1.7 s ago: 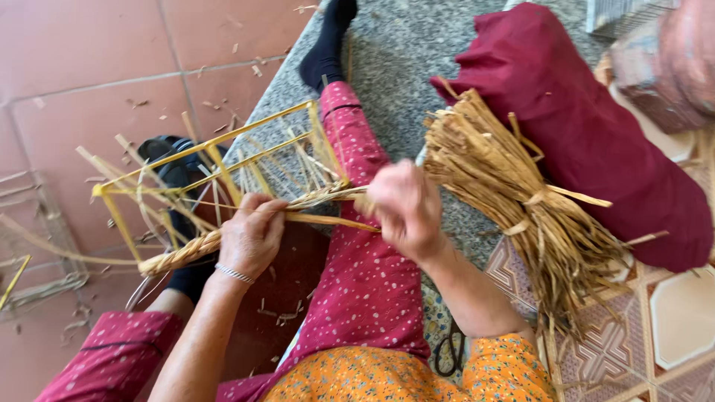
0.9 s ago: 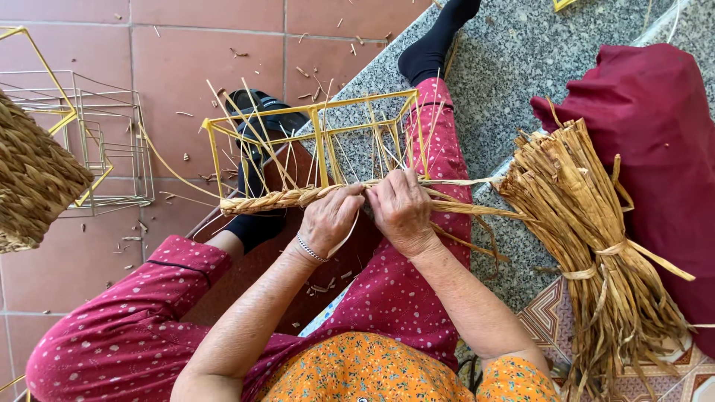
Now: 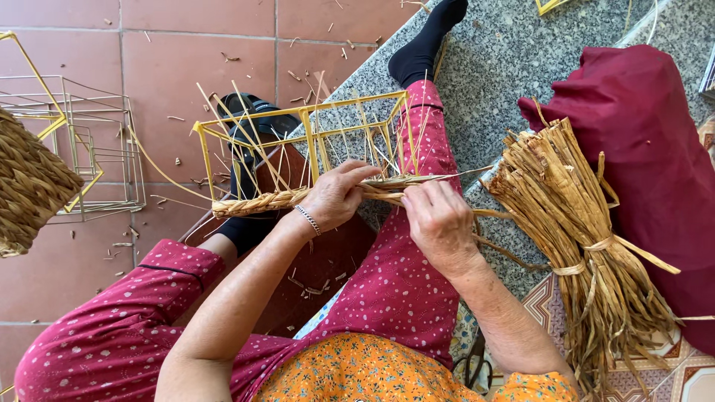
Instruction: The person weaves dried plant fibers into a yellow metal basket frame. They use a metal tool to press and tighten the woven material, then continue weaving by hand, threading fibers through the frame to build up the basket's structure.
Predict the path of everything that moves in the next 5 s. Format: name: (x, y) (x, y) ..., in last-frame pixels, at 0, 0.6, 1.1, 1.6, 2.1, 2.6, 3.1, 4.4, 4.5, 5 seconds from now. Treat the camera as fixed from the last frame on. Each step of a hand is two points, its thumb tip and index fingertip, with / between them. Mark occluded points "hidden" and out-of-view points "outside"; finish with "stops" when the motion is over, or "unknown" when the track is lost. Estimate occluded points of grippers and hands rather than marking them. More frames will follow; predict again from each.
left hand: (359, 186)/(377, 169) (372, 175)/(372, 174) (370, 205)/(377, 190) (368, 197)/(367, 191) (370, 175)/(360, 165) (370, 175)/(359, 162) (375, 197)/(388, 173) (370, 171)/(370, 173) (370, 168)/(369, 169) (376, 170)/(372, 169)
right hand: (404, 202)/(411, 195) (401, 208)/(400, 185) (379, 218)/(380, 205) (391, 199)/(401, 188) (388, 195)/(401, 194) (395, 208)/(406, 207) (405, 198)/(416, 191) (397, 187)/(416, 186) (398, 193)/(416, 186) (410, 203)/(412, 187)

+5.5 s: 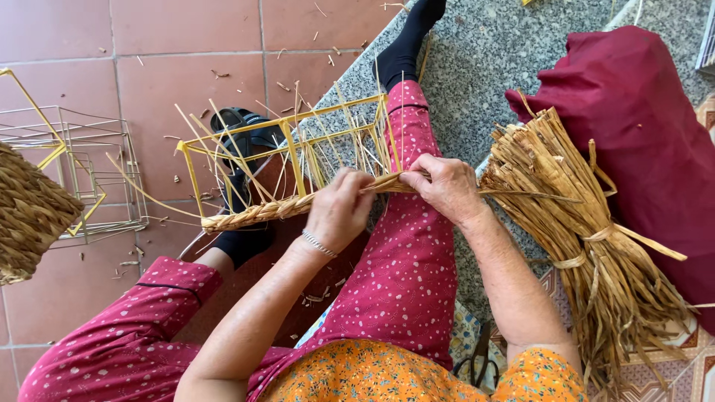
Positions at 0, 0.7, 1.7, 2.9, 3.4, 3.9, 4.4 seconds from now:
left hand: (366, 188)/(361, 174) (386, 182)/(382, 175) (378, 176)/(365, 145) (397, 176)/(385, 179) (378, 193)/(387, 175) (383, 198)/(386, 169) (325, 204)/(321, 187)
right hand: (405, 177)/(418, 173) (412, 179)/(416, 173) (407, 194)/(420, 187) (399, 154)/(388, 140) (424, 152)/(424, 158) (477, 143)/(461, 146) (485, 151)/(465, 155)

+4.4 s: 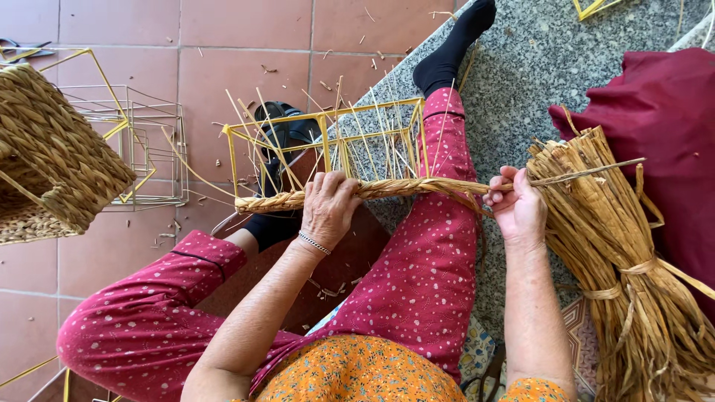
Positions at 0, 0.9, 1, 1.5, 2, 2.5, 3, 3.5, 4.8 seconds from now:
yellow wire basket frame with woven base: (327, 155) (332, 157) (331, 154) (334, 155) (327, 157) (370, 150) (338, 167) (317, 169) (342, 169)
left hand: (358, 201)/(357, 183) (417, 189)/(426, 170) (422, 183)/(421, 182) (436, 167)/(425, 183) (429, 168)/(418, 175) (314, 187)/(312, 199) (272, 211)/(262, 206) (268, 225)/(275, 211) (306, 216)/(300, 213)
right hand: (527, 168)/(505, 170) (543, 175)/(508, 176) (548, 181)/(502, 183) (482, 209)/(481, 193) (456, 175)/(466, 174) (397, 225)/(398, 221) (334, 241)/(339, 237) (321, 240)/(324, 231) (335, 245)/(340, 241)

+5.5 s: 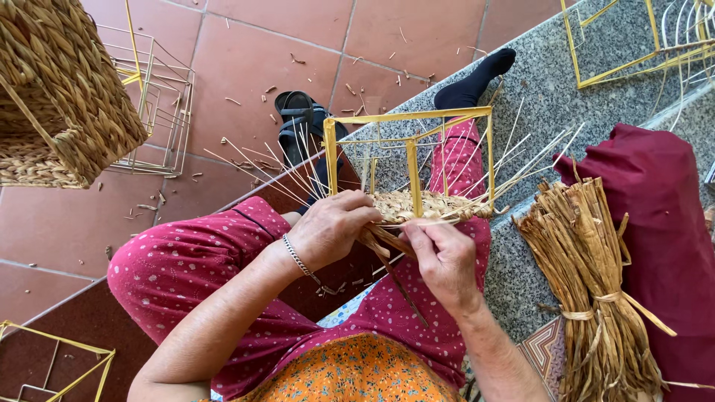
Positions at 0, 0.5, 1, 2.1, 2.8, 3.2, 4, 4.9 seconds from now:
yellow wire basket frame with woven base: (410, 168) (408, 161) (411, 166) (413, 162) (416, 169) (412, 174) (418, 167) (453, 161)
left hand: (364, 225)/(378, 211) (375, 206)/(372, 200) (378, 214)/(380, 207) (376, 229)/(366, 217) (369, 241)/(374, 227) (374, 221)/(372, 207) (386, 207)/(395, 203) (364, 202)/(367, 177)
right hand: (411, 229)/(405, 226) (377, 226)/(401, 233) (387, 249)/(386, 234) (396, 214)/(400, 206) (375, 223)/(366, 201) (404, 202)/(400, 195) (373, 262)/(393, 242) (578, 214)/(582, 216)

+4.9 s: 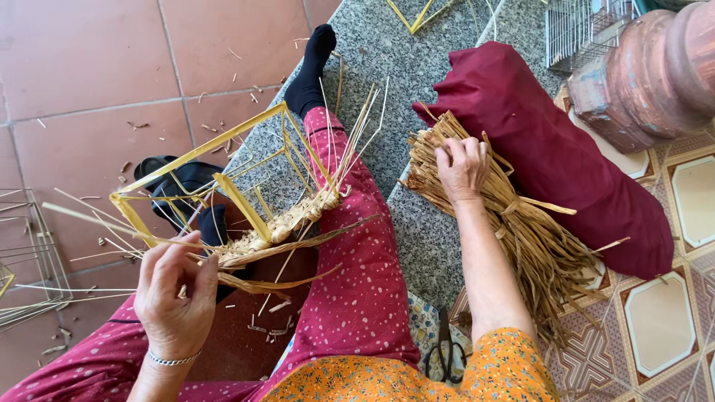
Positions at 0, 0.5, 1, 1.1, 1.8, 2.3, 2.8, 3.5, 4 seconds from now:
yellow wire basket frame with woven base: (232, 192) (244, 189) (216, 207) (216, 207) (216, 207) (216, 207) (195, 207) (200, 202) (209, 206)
single dried fiber strand: (123, 227) (170, 256) (222, 273) (233, 277) (314, 303) (307, 303) (241, 255) hidden hidden
left hand: (214, 257)/(194, 236) (201, 260)/(158, 240) (210, 267)/(188, 255) (239, 287)/(217, 277) (304, 317)/(305, 308) (299, 330)/(299, 308) (215, 263)/(199, 252) (230, 275)/(222, 267) (222, 261)/(189, 232)
right hand: (440, 147)/(445, 147) (395, 137)/(399, 136) (350, 232)/(345, 225) (282, 305)/(269, 308) (378, 316)/(375, 300) (315, 326)/(299, 293) (261, 261)/(258, 254) (230, 264)/(229, 257) (227, 235)/(220, 227)

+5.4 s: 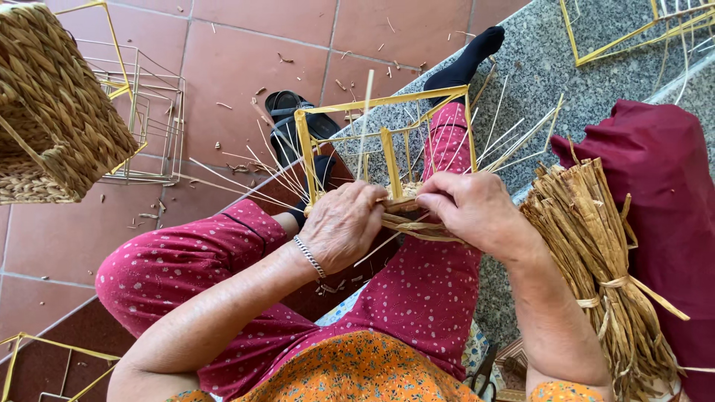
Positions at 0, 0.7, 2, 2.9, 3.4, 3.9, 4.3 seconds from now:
yellow wire basket frame with woven base: (388, 159) (398, 148) (400, 149) (390, 149) (391, 149) (386, 150) (381, 161)
left hand: (382, 214)/(380, 201) (382, 198)/(380, 181) (366, 224)/(373, 212) (375, 193)/(356, 130) (371, 212)/(389, 192) (376, 190)/(365, 159) (389, 201)/(378, 205)
right hand: (418, 198)/(420, 191) (409, 231)/(424, 230) (412, 214)/(423, 206) (396, 227)/(405, 209) (424, 223)/(422, 210) (412, 163)/(413, 157) (389, 178)/(370, 162)

